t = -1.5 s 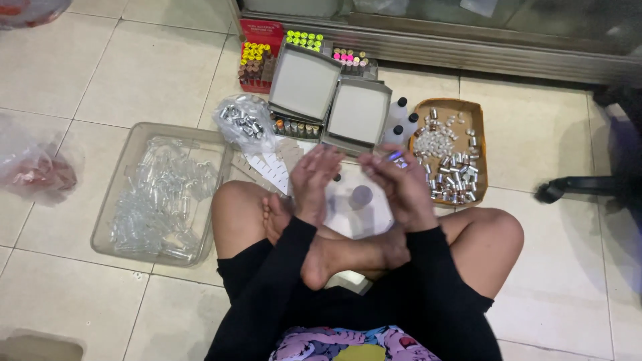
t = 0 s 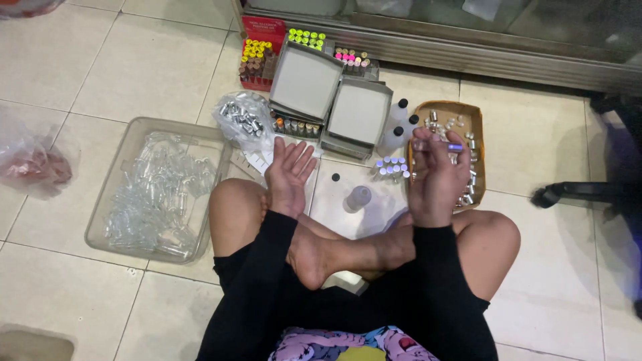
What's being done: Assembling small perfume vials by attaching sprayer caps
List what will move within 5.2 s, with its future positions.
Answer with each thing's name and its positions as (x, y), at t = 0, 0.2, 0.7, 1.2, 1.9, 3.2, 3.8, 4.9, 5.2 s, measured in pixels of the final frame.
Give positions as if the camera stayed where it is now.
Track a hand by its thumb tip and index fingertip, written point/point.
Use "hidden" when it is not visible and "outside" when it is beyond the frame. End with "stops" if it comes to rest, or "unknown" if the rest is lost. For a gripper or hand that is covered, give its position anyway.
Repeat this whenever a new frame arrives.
glass vial with silver cap: (448, 148) (360, 164) (375, 162) (397, 155) (369, 163) (419, 165) (368, 165) (430, 156) (379, 169)
left hand: (275, 140)/(292, 146) (340, 140)/(345, 141) (332, 140)/(334, 141) (313, 138)/(319, 141) (341, 135)/(345, 134) (310, 140)/(311, 138) (345, 138)/(326, 133) (293, 149)/(286, 147) (336, 149)/(325, 146)
right hand: (434, 138)/(451, 133) (381, 149)/(399, 137) (358, 162)/(369, 146) (375, 155)/(390, 139) (385, 150)/(408, 139) (405, 153)/(422, 151) (350, 163)/(364, 156) (415, 148)/(428, 146) (358, 167)/(371, 156)

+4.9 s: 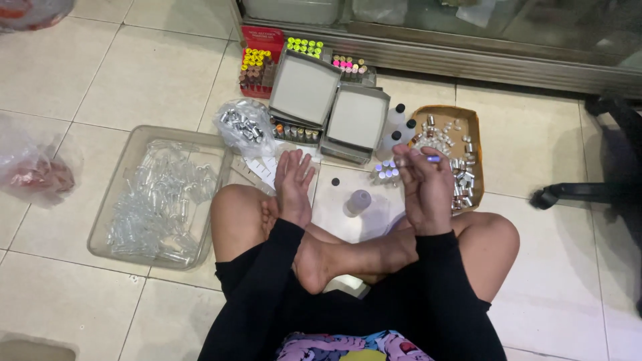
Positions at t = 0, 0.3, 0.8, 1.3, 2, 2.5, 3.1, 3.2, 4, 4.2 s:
glass vial with silver cap: (427, 157) (377, 171) (382, 169) (397, 161) (347, 174) (376, 157) (413, 163) (385, 177) (415, 169) (367, 187)
left hand: (292, 153)/(286, 152) (335, 152)/(324, 150) (303, 152)/(337, 147) (290, 153)/(322, 153) (315, 141)/(347, 141) (318, 136)/(348, 131) (289, 155)/(317, 155) (313, 159)/(348, 157) (296, 159)/(318, 155) (319, 162)/(342, 157)
right hand: (412, 150)/(425, 147) (357, 170)/(369, 158) (360, 170)/(375, 158) (378, 161)/(396, 148) (324, 175)/(349, 159) (346, 165)/(371, 137) (380, 168)/(410, 145) (359, 178)/(389, 163) (388, 171)/(408, 153) (351, 186)/(367, 176)

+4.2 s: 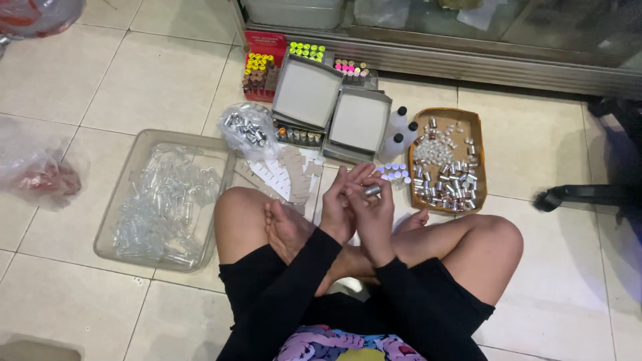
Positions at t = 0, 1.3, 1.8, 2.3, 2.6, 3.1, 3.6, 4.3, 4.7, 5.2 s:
glass vial with silver cap: (368, 192) (361, 188) (368, 188) (382, 180) (363, 186) (364, 182) (391, 171) (427, 168) (448, 169) (398, 179)
left hand: (321, 167)/(344, 161) (309, 168)/(328, 168) (326, 161)/(343, 160) (312, 163)/(324, 167) (325, 160)/(343, 165) (335, 160)/(342, 167) (319, 160)/(331, 160) (309, 153)/(314, 148) (302, 159)/(304, 157) (325, 159)/(324, 154)
right hand: (352, 190)/(368, 180) (343, 189)/(357, 179) (348, 185)/(366, 172) (362, 180)/(380, 166) (371, 172)/(391, 162) (372, 175)/(393, 162) (370, 166)/(386, 156) (407, 154)/(430, 153) (433, 151)/(455, 151) (378, 170)/(403, 167)

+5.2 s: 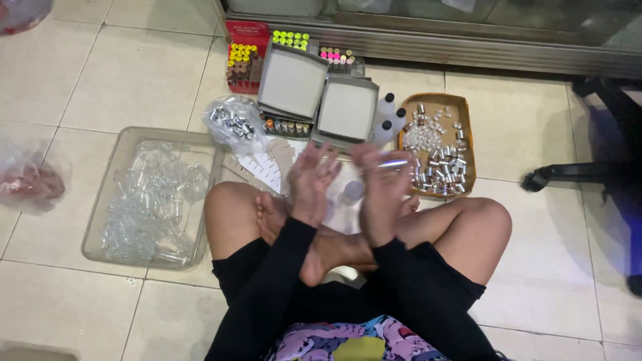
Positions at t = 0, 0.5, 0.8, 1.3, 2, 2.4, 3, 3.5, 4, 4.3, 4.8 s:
glass vial with silver cap: (388, 164) (358, 186) (430, 163) (425, 165) (395, 162) (379, 162) (433, 145) (417, 149) (411, 162) (347, 187) (407, 171)
left hand: (314, 148)/(313, 143) (335, 153)/(338, 145) (288, 162)/(297, 157) (293, 155)/(314, 152) (300, 154)/(323, 150) (298, 143)/(320, 143) (253, 151)/(294, 152) (259, 152)/(301, 149) (270, 152)/(310, 144) (303, 163)/(330, 161) (311, 163)/(310, 151)
right hand: (368, 156)/(392, 151) (337, 183)/(362, 178) (402, 152)/(432, 151) (398, 153)/(425, 155) (365, 164)/(394, 151) (348, 161)/(374, 151) (413, 129)/(432, 132) (409, 133)/(420, 134) (407, 153)/(416, 154) (334, 191)/(343, 174) (392, 175)/(406, 165)

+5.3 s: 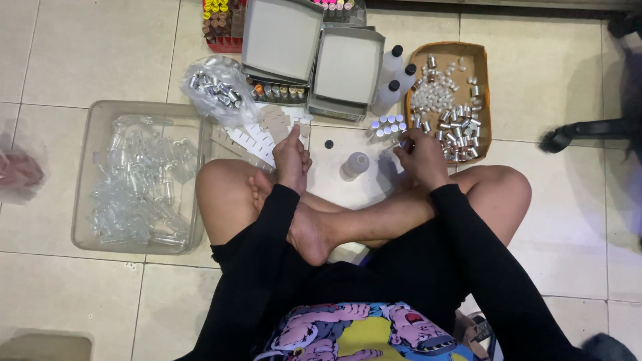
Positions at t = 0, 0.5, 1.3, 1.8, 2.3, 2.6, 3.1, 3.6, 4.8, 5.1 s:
left hand: (295, 124)/(301, 150) (315, 142)/(317, 152) (315, 143)/(318, 151) (315, 145)/(317, 152) (314, 145)/(317, 153) (314, 145)/(317, 153) (314, 146)/(317, 153) (316, 147)/(318, 154) (194, 201)/(193, 191) (189, 211)/(197, 208)
right hand: (397, 150)/(401, 140) (393, 149)/(399, 141) (393, 150)/(400, 138) (385, 173)/(385, 158) (387, 168)/(390, 150) (388, 169)/(385, 149) (388, 169)/(384, 145) (385, 172)/(386, 167) (258, 173)/(256, 172) (274, 172)/(262, 167)

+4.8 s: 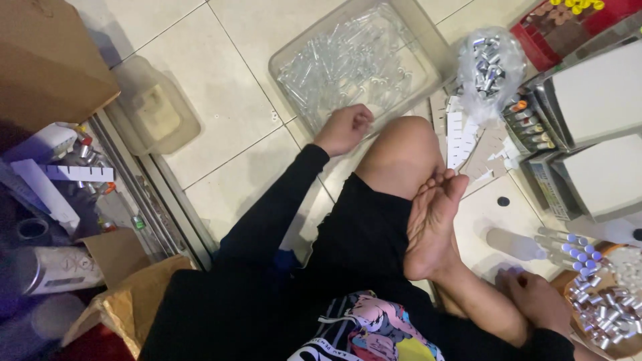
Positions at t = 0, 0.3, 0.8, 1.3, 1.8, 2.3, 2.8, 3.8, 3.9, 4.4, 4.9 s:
open translucent plastic bottle: (515, 245) (515, 245) (515, 245) (515, 245) (515, 245) (510, 240) (520, 247) outside outside outside outside
uncapped clear glass vial: hidden hidden hidden (338, 108) (414, 109) (527, 244) (497, 220) (590, 253) (588, 250) (591, 249) (594, 249)
left hand: (367, 127)/(374, 119) (344, 124)/(350, 128) (338, 123)/(340, 128) (337, 128)/(343, 120) (415, 109)/(424, 98) (540, 219)/(546, 242) (509, 203)/(507, 218) (603, 236)/(613, 248) (601, 235)/(609, 243) (608, 233)/(618, 242) (610, 232)/(622, 240)
right hand: (460, 173)/(445, 165) (469, 185)/(457, 167) (465, 179)/(466, 166) (383, 253)/(435, 164) (502, 267)/(536, 238) (491, 251)/(517, 224) (506, 249)/(519, 234) (634, 269)/outside (639, 269)/outside outside outside

